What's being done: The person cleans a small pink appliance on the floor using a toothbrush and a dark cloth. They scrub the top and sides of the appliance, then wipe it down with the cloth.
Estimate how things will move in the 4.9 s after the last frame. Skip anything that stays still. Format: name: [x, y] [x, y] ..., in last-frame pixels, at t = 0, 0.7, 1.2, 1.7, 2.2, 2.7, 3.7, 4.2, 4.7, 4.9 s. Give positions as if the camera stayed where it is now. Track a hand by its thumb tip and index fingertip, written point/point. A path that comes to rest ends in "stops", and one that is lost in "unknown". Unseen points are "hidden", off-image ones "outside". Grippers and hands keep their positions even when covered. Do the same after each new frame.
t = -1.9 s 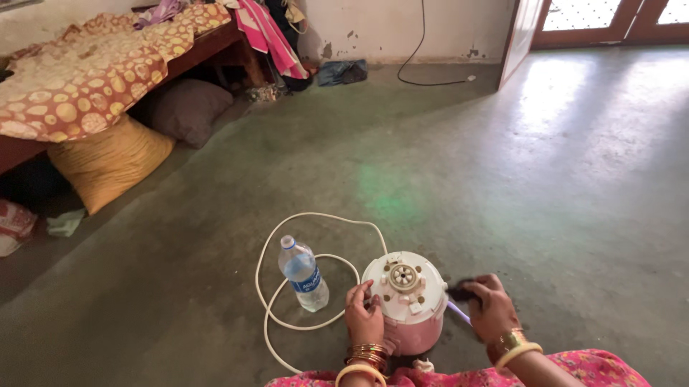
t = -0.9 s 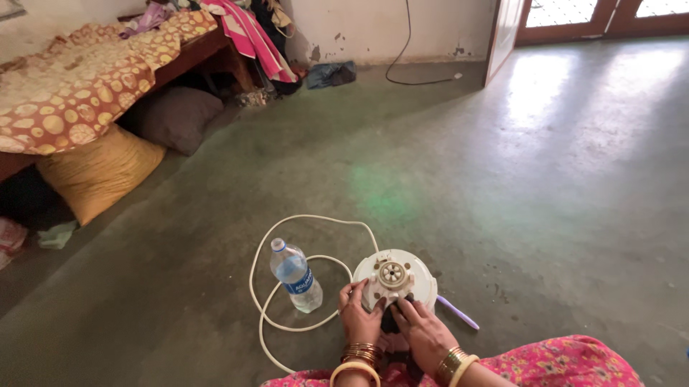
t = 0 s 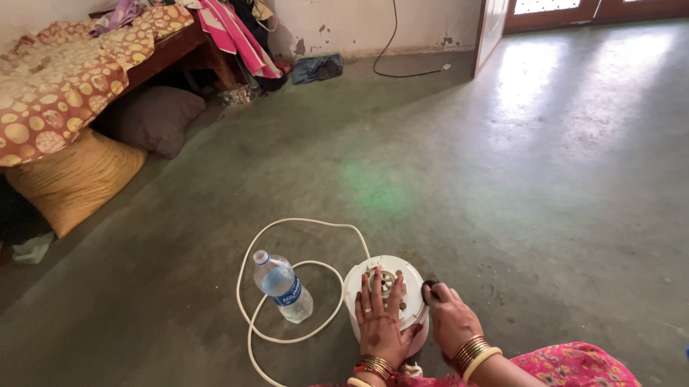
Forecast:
pink and white mixer base: [386, 304] [386, 304] [386, 304] [386, 304] [386, 304] [386, 304] [386, 304] [385, 304] [398, 297] [406, 301]
dark cloth: [430, 290] [450, 333] [430, 298] [454, 320] [417, 332] [409, 257] [420, 312] [429, 269] [422, 266] [448, 295]
left hand: [420, 326]/[398, 273] [413, 334]/[401, 277] [413, 331]/[399, 275] [413, 336]/[399, 276] [405, 331]/[399, 272] [426, 318]/[369, 272] [408, 322]/[370, 267] [340, 311]/[331, 311] [355, 289]/[355, 277] [362, 260]/[375, 260]
right hand: [435, 309]/[424, 287] [450, 298]/[440, 281] [442, 322]/[430, 301] [460, 295]/[450, 282] [431, 339]/[418, 330] [416, 254]/[406, 242] [439, 344]/[423, 324] [438, 251]/[428, 243] [427, 273]/[421, 261] [454, 294]/[453, 292]

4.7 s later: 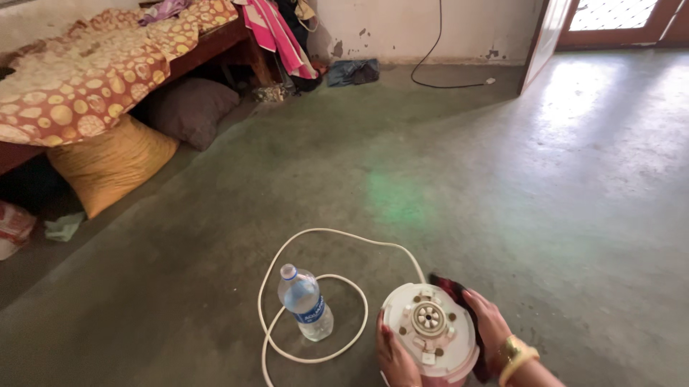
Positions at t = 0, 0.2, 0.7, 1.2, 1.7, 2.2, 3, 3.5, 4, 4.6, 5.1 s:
dark cloth: [458, 302] [484, 339] [439, 276] [469, 310] [470, 357] [472, 333] [455, 312] [435, 289] [405, 297] [414, 294] [398, 272]
left hand: [383, 324]/[383, 308] [392, 290]/[406, 291] [417, 301]/[405, 283] [425, 307]/[402, 286] [424, 308]/[401, 290] [423, 306]/[402, 289] [401, 307]/[388, 284] [381, 311]/[368, 295] [384, 315]/[365, 295] stops
right hand: [463, 311]/[457, 296] [492, 340]/[490, 335] [448, 282]/[442, 279] [465, 324]/[471, 300] [475, 355]/[481, 344] [464, 315]/[460, 302] [460, 319]/[460, 308] [420, 293]/[412, 283] [416, 293]/[406, 293] [423, 291]/[412, 297] [411, 279]/[400, 278]

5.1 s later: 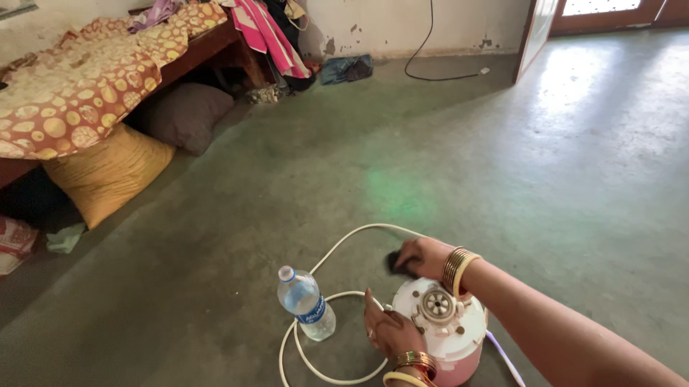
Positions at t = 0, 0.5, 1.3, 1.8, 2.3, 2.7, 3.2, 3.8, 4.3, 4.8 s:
dark cloth: [398, 262] [447, 266] [489, 342] [468, 362] outside [452, 368] outside outside [455, 385] [461, 378]
left hand: [387, 307]/[366, 286] [386, 308]/[364, 285] [445, 330]/[457, 327] [449, 357]/[453, 344] [441, 360]/[427, 360] [398, 354]/[410, 354] [389, 347]/[402, 336] [426, 364]/[436, 347] [422, 359]/[427, 333] [431, 362]/[426, 347]
right hand: [412, 268]/[400, 268] [456, 289]/[443, 271] [505, 379]/[496, 362] [503, 350]/[488, 334] [464, 364]/[463, 352] [503, 343]/[488, 341] [496, 379]/[455, 379] [501, 355]/[464, 347] [481, 373]/[478, 347] [501, 359]/[476, 342]

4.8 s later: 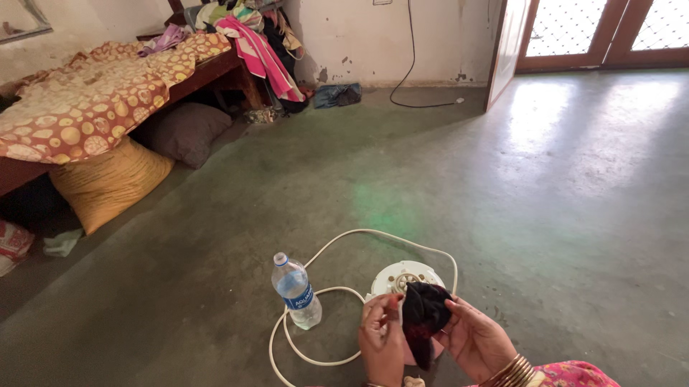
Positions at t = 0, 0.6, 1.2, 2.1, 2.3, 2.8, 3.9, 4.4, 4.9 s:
dark cloth: [424, 319] [469, 317] [406, 262] [426, 333] [451, 300] [400, 284] [424, 330] [443, 304] [421, 338]
left hand: [402, 307]/[399, 298] [402, 287]/[397, 275] [399, 269]/[388, 254] [369, 270]/[372, 258] [361, 288]/[371, 276] [362, 293]/[379, 280] [356, 293]/[361, 283] [419, 295]/[403, 268] [417, 289]/[400, 265]
right hand: [453, 304]/[436, 295] [477, 298]/[471, 288] [407, 255]/[394, 257] [439, 331]/[427, 321] [449, 267]/[442, 261] [400, 280]/[397, 278] [430, 368]/[409, 339] [443, 298]/[436, 277] [432, 343]/[427, 335]

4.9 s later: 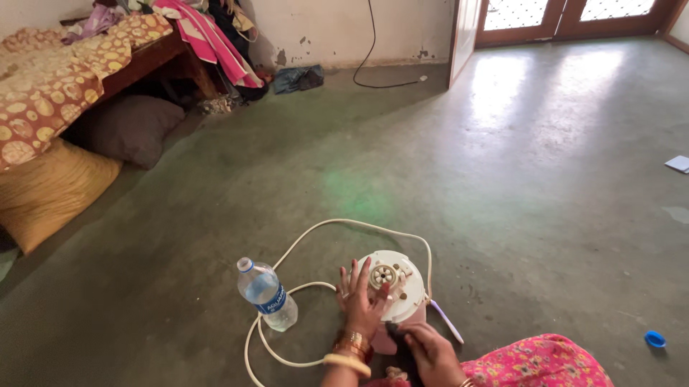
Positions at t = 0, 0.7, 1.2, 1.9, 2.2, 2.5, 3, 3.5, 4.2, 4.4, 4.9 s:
dark cloth: [396, 334] [388, 270] [386, 266] [384, 262] stops
purple and white toothbrush: [447, 320] [441, 310] [457, 268] [427, 299] [428, 302] [421, 323] [423, 318] [428, 309] [440, 298] [433, 304] [440, 302]
left hand: [388, 285]/[370, 261] [406, 280]/[390, 256] [404, 270]/[389, 253] [401, 268]/[387, 251] [401, 268]/[387, 251] [402, 267]/[386, 249] [399, 266]/[386, 249] stops
right hand: [408, 339]/[402, 330] [444, 318]/[453, 308] [461, 283]/[464, 294] [433, 326]/[426, 341] [437, 327]/[433, 347] [434, 336]/[430, 352] [429, 341]/[429, 357] [444, 317]/[458, 332] [451, 297]/[463, 301] stops

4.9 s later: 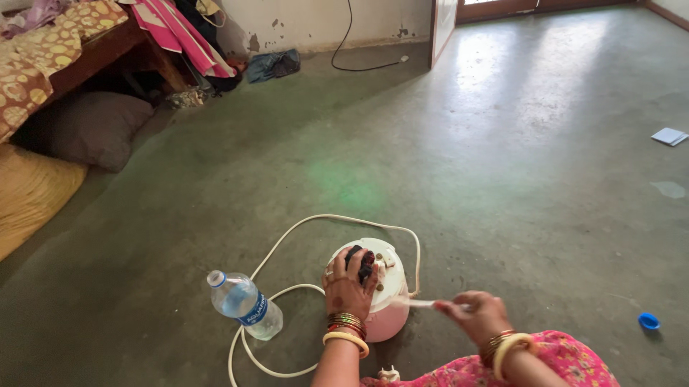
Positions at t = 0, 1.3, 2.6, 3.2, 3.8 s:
dark cloth: [361, 263] [391, 280] [359, 321] [375, 316] [369, 297]
purple and white toothbrush: [426, 304] [458, 269] [407, 293] [416, 284] [419, 267]
left hand: [377, 268]/[364, 250] [391, 302]/[389, 263] [336, 294]/[317, 279] [364, 290]/[350, 274] [377, 287]/[346, 266]
right hand: [440, 303]/[455, 303] [470, 279]/[468, 298] [429, 308]/[437, 316] [441, 293]/[432, 284] [439, 271]/[436, 263]

